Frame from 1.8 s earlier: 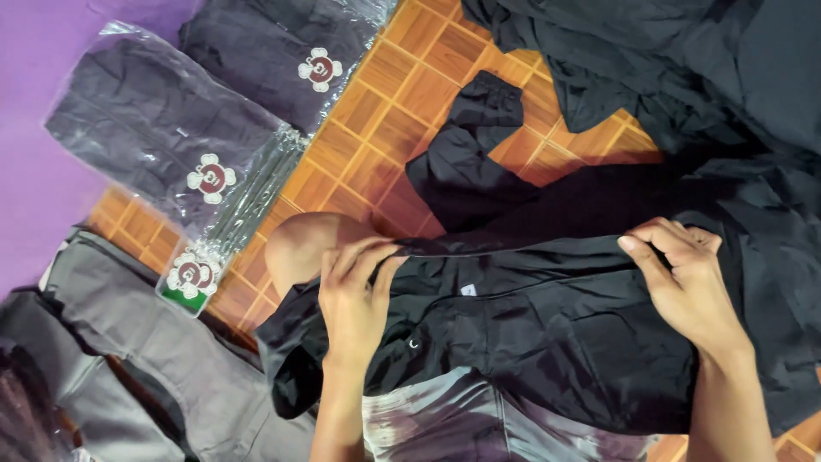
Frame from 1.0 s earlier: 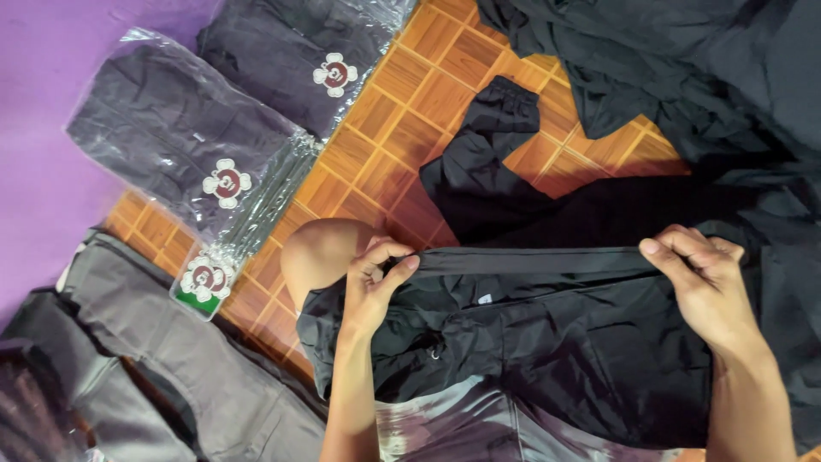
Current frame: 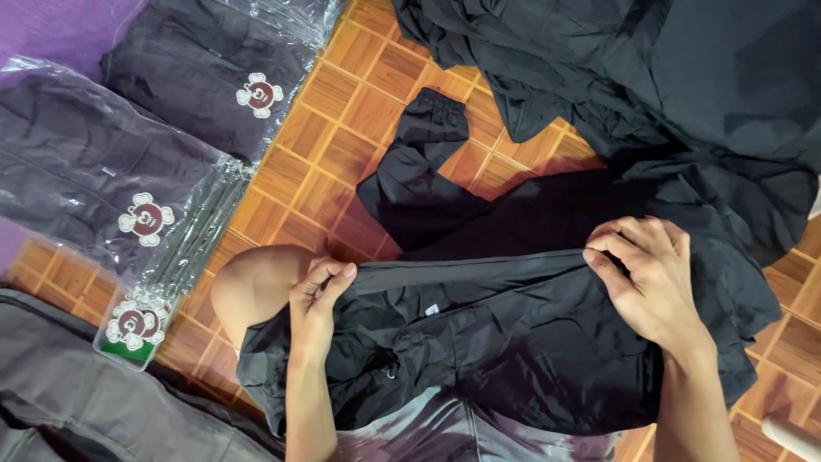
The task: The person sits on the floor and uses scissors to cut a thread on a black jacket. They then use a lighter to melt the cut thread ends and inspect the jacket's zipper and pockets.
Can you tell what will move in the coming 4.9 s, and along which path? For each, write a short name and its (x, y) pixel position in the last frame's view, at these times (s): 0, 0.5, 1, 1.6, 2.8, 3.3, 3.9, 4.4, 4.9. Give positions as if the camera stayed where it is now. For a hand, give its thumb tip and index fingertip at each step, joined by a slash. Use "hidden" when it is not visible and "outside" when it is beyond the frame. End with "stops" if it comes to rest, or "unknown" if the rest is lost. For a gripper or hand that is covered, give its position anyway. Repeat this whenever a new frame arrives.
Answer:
black hooded zip jacket: (526, 276) (519, 277) (510, 273) (509, 275) (509, 273) (518, 277) (520, 272) (514, 277) (513, 276)
left hand: (352, 269)/(352, 280) (353, 274)/(354, 281) (353, 281)/(353, 273) (360, 284)/(354, 285) (355, 274)/(344, 255) (428, 340)/(413, 316) (403, 332)/(401, 323) (367, 342)/(358, 310) (356, 338)/(344, 310)
right hand: (590, 253)/(588, 257) (587, 252)/(589, 254) (585, 252)/(588, 253) (595, 256)/(596, 261) (582, 254)/(590, 263) (586, 287)/(576, 275) (596, 279)/(591, 271) (596, 269)/(596, 276) (605, 269)/(604, 273)

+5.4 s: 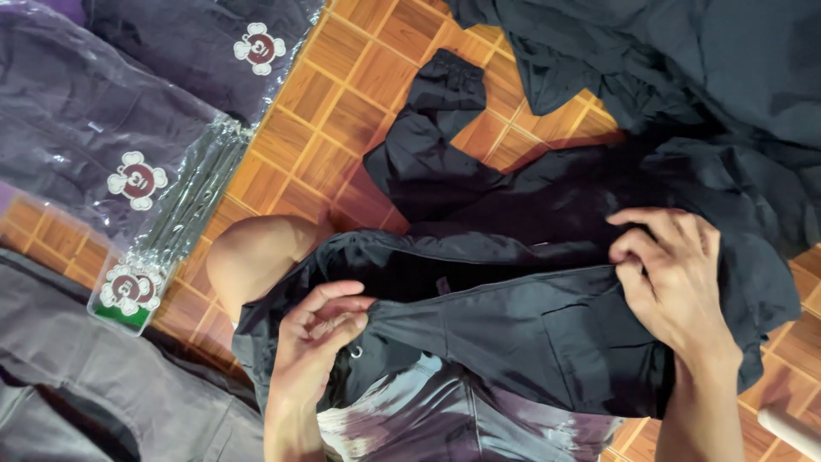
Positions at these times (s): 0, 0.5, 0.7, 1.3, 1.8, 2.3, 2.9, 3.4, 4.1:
black hooded zip jacket: (536, 261) (546, 265) (552, 266) (559, 267) (554, 270) (547, 261) (548, 258) (556, 263) (574, 262)
left hand: (366, 319)/(362, 289) (392, 335)/(398, 336) (409, 360)/(408, 354) (414, 362)/(408, 363) (412, 360)/(407, 361) (398, 332)/(400, 334) (433, 304)/(431, 287) (633, 267)/(630, 244) (484, 282)/(480, 282)
right hand: (628, 264)/(615, 264) (645, 266)/(643, 272) (673, 261)/(672, 272) (686, 257)/(688, 272) (682, 260)/(686, 270) (663, 243)/(682, 240) (641, 258)/(638, 240) (649, 254)/(657, 240) (673, 250)/(669, 238)

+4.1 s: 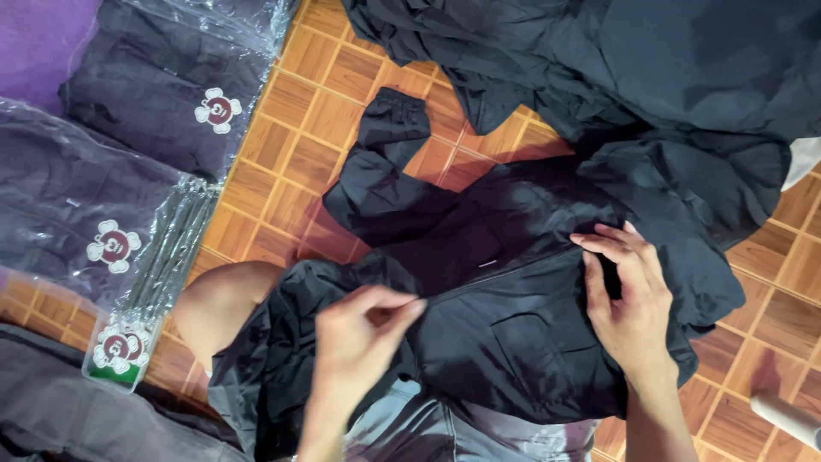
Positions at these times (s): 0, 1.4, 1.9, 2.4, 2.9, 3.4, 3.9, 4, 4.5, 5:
black hooded zip jacket: (498, 276) (489, 285) (494, 288) (496, 285) (496, 284) (485, 286) (434, 317) (434, 313) (437, 314) (449, 307)
left hand: (418, 305)/(415, 305) (344, 359)/(336, 350) (343, 358)/(336, 351) (343, 357)/(337, 351) (343, 357)/(338, 350) (353, 362)/(337, 339) (342, 372)/(338, 346) (318, 375)/(312, 356) (346, 343)/(334, 327) (334, 310)/(343, 315)
right hand: (587, 253)/(580, 242) (569, 255)/(590, 242) (557, 313)/(560, 293) (535, 366)/(539, 371) (639, 297)/(654, 265) (535, 304)/(543, 279) (381, 318)/(342, 278) (382, 300)/(345, 276) (365, 315)/(316, 304) (359, 330)/(366, 282)

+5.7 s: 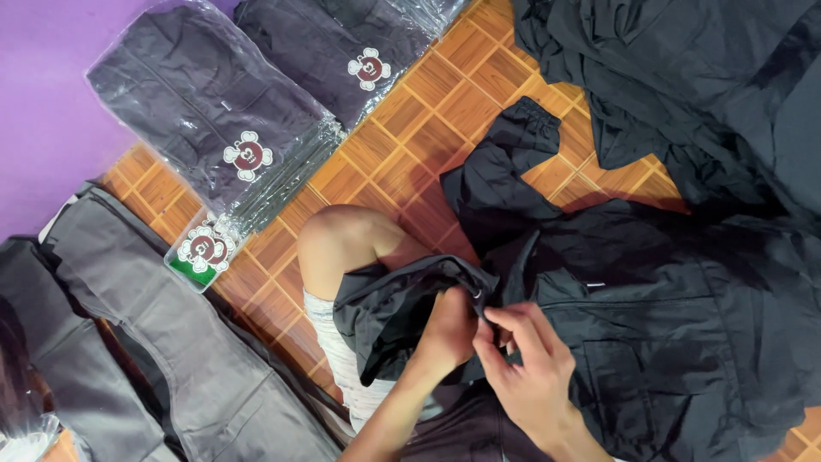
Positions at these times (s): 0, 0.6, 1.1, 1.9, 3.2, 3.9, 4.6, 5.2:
black hooded zip jacket: (598, 308) (597, 306) (599, 305) (596, 310) (672, 321) (668, 303) (645, 291) (635, 289)
left hand: (493, 314)/(494, 311) (459, 301)/(463, 304) (490, 326)/(496, 336) (389, 345)/(376, 324) (458, 176)/(441, 163) (478, 154)/(466, 143) (462, 179)/(467, 177) (480, 205)/(471, 196)
right hand: (485, 319)/(485, 317) (481, 327)/(481, 323) (472, 338)/(471, 331) (495, 328)/(495, 315) (553, 244)/(560, 238) (609, 208)/(600, 206) (617, 208)/(610, 206) (608, 209)/(608, 212)

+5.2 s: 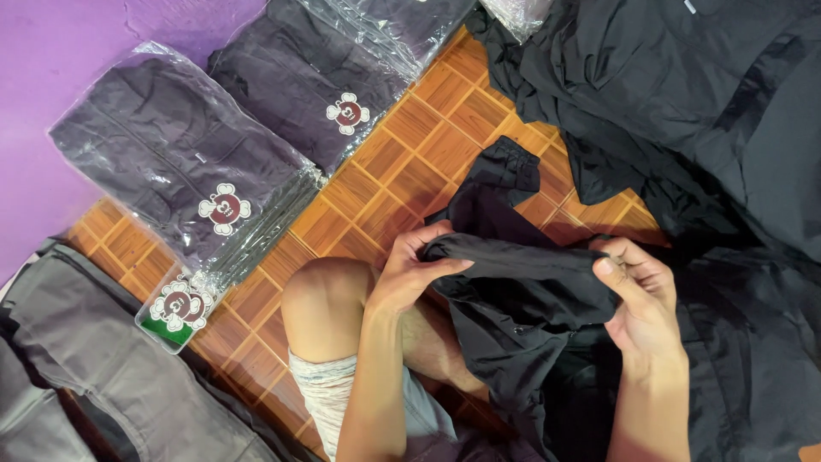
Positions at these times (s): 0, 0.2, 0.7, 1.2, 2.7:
black hooded zip jacket: (635, 349) (635, 349) (637, 349) (634, 348) (619, 338)
left hand: (472, 263)/(462, 254) (467, 267)/(458, 253) (451, 266)/(469, 244) (461, 238)/(465, 238) (419, 209)/(411, 219)
right hand: (599, 262)/(600, 265) (596, 269)/(590, 262) (631, 260)/(608, 254) (660, 253)/(645, 260) (506, 312)/(497, 302)

